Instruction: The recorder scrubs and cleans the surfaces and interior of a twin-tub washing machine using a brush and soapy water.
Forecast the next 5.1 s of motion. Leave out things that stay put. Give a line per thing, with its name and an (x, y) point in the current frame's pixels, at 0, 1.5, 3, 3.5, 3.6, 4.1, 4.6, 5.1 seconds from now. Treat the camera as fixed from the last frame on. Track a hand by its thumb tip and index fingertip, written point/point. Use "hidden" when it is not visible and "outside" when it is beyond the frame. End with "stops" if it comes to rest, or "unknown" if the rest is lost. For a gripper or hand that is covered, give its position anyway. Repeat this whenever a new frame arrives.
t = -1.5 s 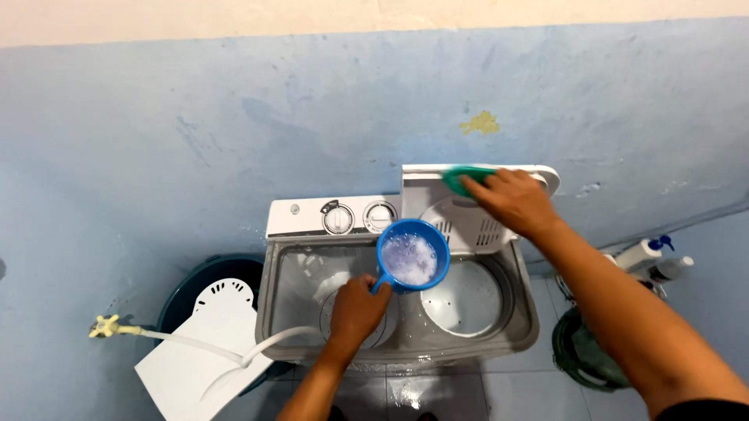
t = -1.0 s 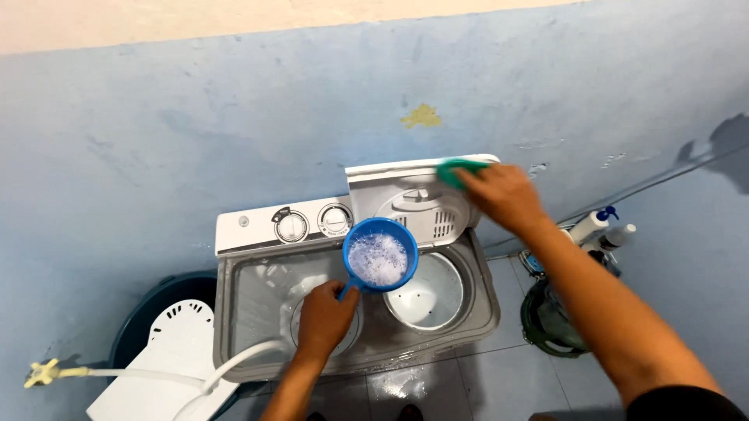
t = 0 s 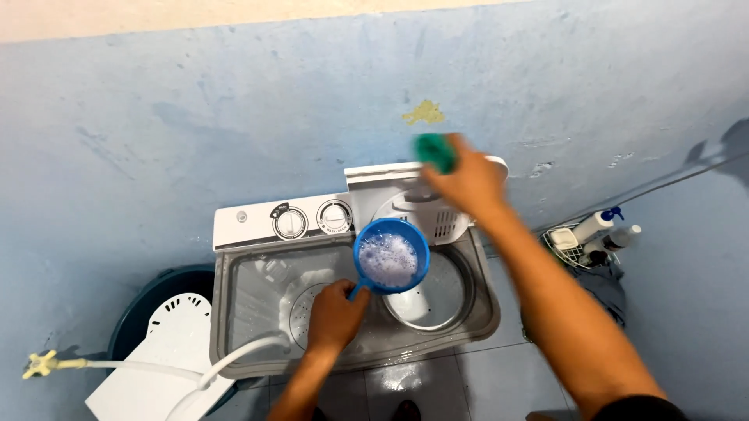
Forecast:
blue plastic water dipper: (391, 255) (359, 299) (402, 304) (377, 297) (374, 296) (372, 297) (324, 303) (325, 274)
green scrub brush: (437, 153) (450, 244) hidden (456, 254) (445, 251) (442, 257) (423, 244) (371, 253)
white slotted spin-tub inner cover: (424, 218) (424, 227) (431, 283) stops
left hand: (365, 288)/(360, 301) (335, 337)/(330, 344) (381, 344)/(375, 347) (355, 334)/(350, 346) (353, 333)/(348, 346) (350, 333)/(343, 346) (305, 342)/(300, 353) (316, 312)/(308, 320)
right hand: (425, 168)/(444, 139) (454, 240)/(461, 192) (399, 307)/(402, 305) (447, 265)/(458, 243) (436, 264)/(447, 241) (436, 267)/(443, 252) (418, 255)/(419, 232) (366, 264)/(369, 241)

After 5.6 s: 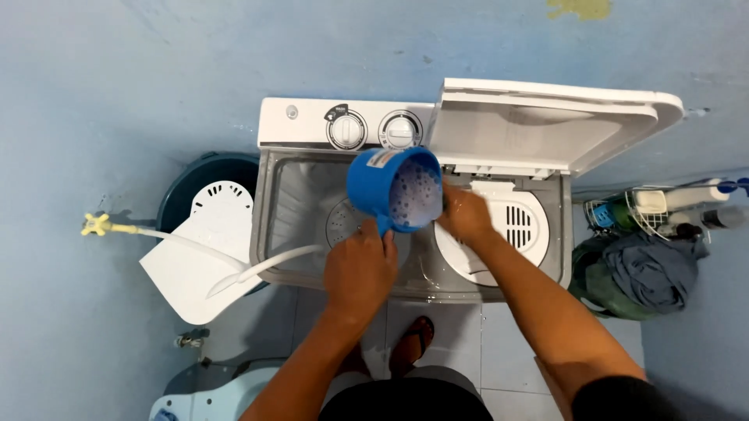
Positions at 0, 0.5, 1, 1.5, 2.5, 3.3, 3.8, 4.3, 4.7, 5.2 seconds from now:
blue plastic water dipper: (396, 189) (378, 191) (414, 213) (442, 227) (447, 237) (431, 233) (420, 233) (395, 229) (408, 245) (421, 245)
green scrub brush: (426, 219) (425, 252) (460, 259) (483, 258) (550, 188) (526, 192) (514, 202) (452, 221) (519, 189) (532, 192)
left hand: (391, 236)/(376, 239) (359, 235)/(351, 244) (388, 253)/(380, 260) (413, 265)/(402, 268) (419, 277)/(405, 280) (408, 273)/(397, 278) (395, 276)/(386, 279) (373, 276)/(364, 279) (380, 288)/(372, 291) (395, 288)/(386, 292)
right hand: (426, 219)/(441, 209) (426, 272)/(428, 237) (455, 276)/(463, 244) (477, 272)/(485, 242) (542, 200)/(559, 180) (518, 204)/(527, 180) (502, 215)/(519, 193) (450, 233)/(461, 202) (508, 198)/(521, 173) (523, 203)/(539, 180)

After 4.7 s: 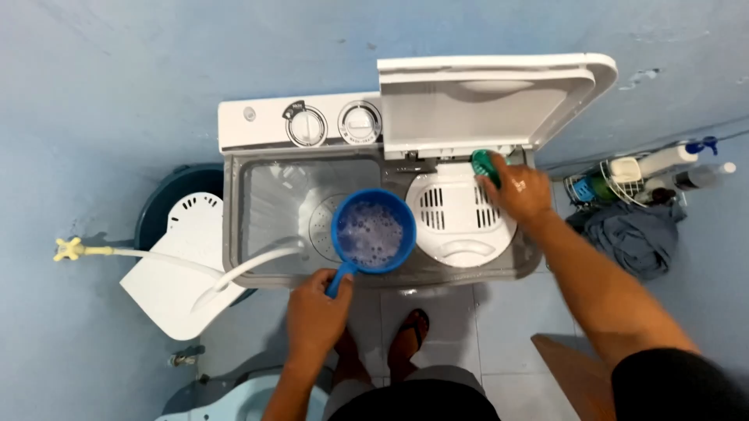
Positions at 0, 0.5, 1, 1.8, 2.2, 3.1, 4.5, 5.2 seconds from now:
blue plastic water dipper: (373, 230) (386, 229) (413, 219) (381, 211) (327, 201) (314, 185) (343, 181) (333, 178)
green scrub brush: (487, 168) (499, 170) (471, 194) (433, 168) (399, 136) (404, 120) (417, 145) (458, 160)
left hand: (347, 275)/(342, 280) (361, 273)/(356, 279) (386, 258)/(378, 266) (351, 251)/(349, 256) (294, 239)/(293, 250) (279, 215)/(277, 226) (314, 214)/(309, 226) (302, 210)/(296, 220)
right hand: (476, 178)/(487, 153) (491, 182)/(505, 158) (460, 205)/(476, 174) (413, 178)/(426, 168) (406, 130)/(413, 130) (391, 123)/(413, 117) (424, 132)/(431, 139) (474, 145)/(463, 154)

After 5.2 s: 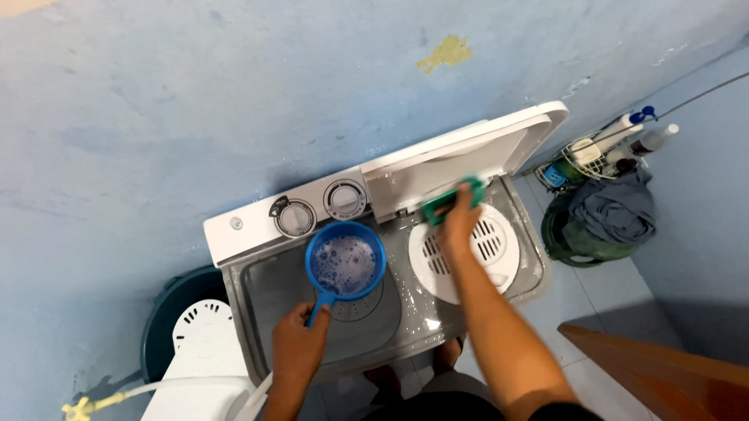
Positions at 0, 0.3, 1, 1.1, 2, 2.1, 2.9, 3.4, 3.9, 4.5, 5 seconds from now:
blue plastic water dipper: (345, 261) (345, 258) (349, 284) (350, 286) (355, 341) (359, 343) (399, 337) (391, 295) (383, 280) (370, 250) (352, 244)
green scrub brush: (453, 201) (438, 212) (434, 243) (432, 230) (497, 360) (497, 363) (514, 336) (476, 273) (436, 255) (380, 230) (394, 156)
white hinged spin-tub outer lid: (454, 160) (454, 160) (454, 160) (461, 166) (473, 252) (473, 254) stops
left hand: (326, 304)/(320, 313) (326, 302)/(324, 311) (324, 327)/(321, 334) (326, 331)/(323, 339) (342, 393)/(338, 393) (347, 397)/(342, 397) (382, 390)/(375, 395) (371, 344)/(365, 359) (360, 323)/(353, 324) (347, 297)/(341, 304) (349, 297)/(348, 309)
right hand: (464, 185)/(455, 194) (450, 190)/(447, 196) (434, 176)/(423, 191) (444, 148)/(429, 177) (501, 307)/(500, 321) (501, 314)/(503, 329) (499, 312)/(496, 288) (473, 283)/(480, 255) (385, 270)/(386, 261) (377, 260)/(379, 220) (395, 176)/(387, 149)

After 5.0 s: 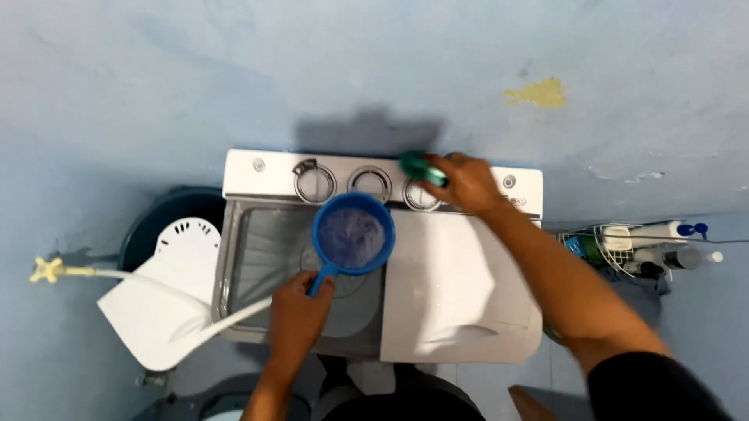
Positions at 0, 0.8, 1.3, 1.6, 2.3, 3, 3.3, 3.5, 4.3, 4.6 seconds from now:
blue plastic water dipper: (353, 234) (358, 252) (351, 254) (348, 261) (353, 258) (411, 248) (422, 248) (424, 254) (463, 277) (444, 278)
green scrub brush: (424, 171) (436, 213) (452, 201) (457, 205) (445, 222) (540, 196) (499, 193) (559, 200) (446, 246) (448, 273)
left hand: (331, 280)/(326, 290) (336, 300)/(335, 308) (328, 305)/(325, 311) (327, 308)/(324, 320) (331, 306)/(329, 313) (386, 293)/(379, 300) (399, 293)/(389, 299) (403, 298)/(394, 305) (442, 321)/(430, 326) (421, 321)/(410, 323)
right hand: (417, 189)/(420, 162) (433, 232)/(432, 205) (445, 214)/(461, 189) (447, 224)/(460, 204) (442, 237)/(441, 209) (528, 203)/(550, 189) (498, 203)/(509, 184) (544, 203)/(565, 192) (443, 277)/(434, 251) (447, 298)/(448, 263)

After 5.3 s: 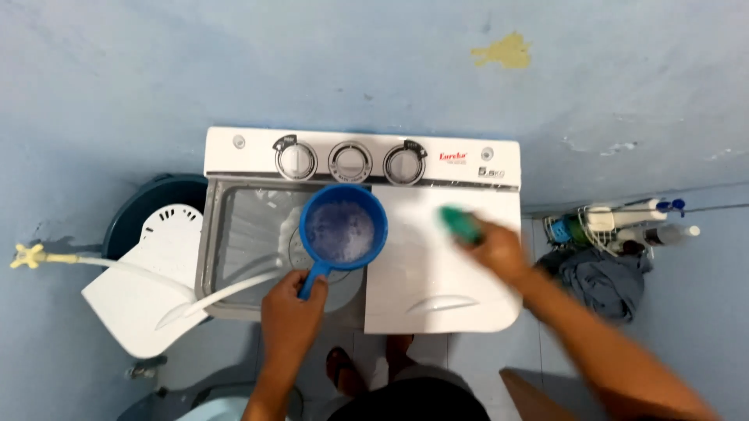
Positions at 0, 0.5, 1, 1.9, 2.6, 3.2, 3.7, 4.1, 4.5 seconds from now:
blue plastic water dipper: (343, 227) (343, 218) (307, 235) (284, 261) (285, 287) (307, 308) (358, 303) (405, 302) (420, 304)
green scrub brush: (461, 226) (502, 203) (450, 210) (416, 215) (385, 262) (423, 296) (498, 297) (514, 300) (495, 314)
left hand: (323, 274)/(318, 281) (321, 270)/(320, 277) (287, 289)/(287, 294) (261, 317)/(262, 319) (261, 343)/(263, 343) (277, 363)/(277, 363) (327, 358)/(325, 359) (375, 355)/(369, 357) (393, 355)/(385, 355)
right hand: (446, 243)/(453, 210) (484, 224)/(498, 200) (434, 230)/(443, 203) (401, 240)/(412, 211) (381, 285)/(399, 271) (416, 314)/(434, 310) (486, 305)/(502, 296) (501, 306)/(515, 302) (488, 319)/(505, 307)

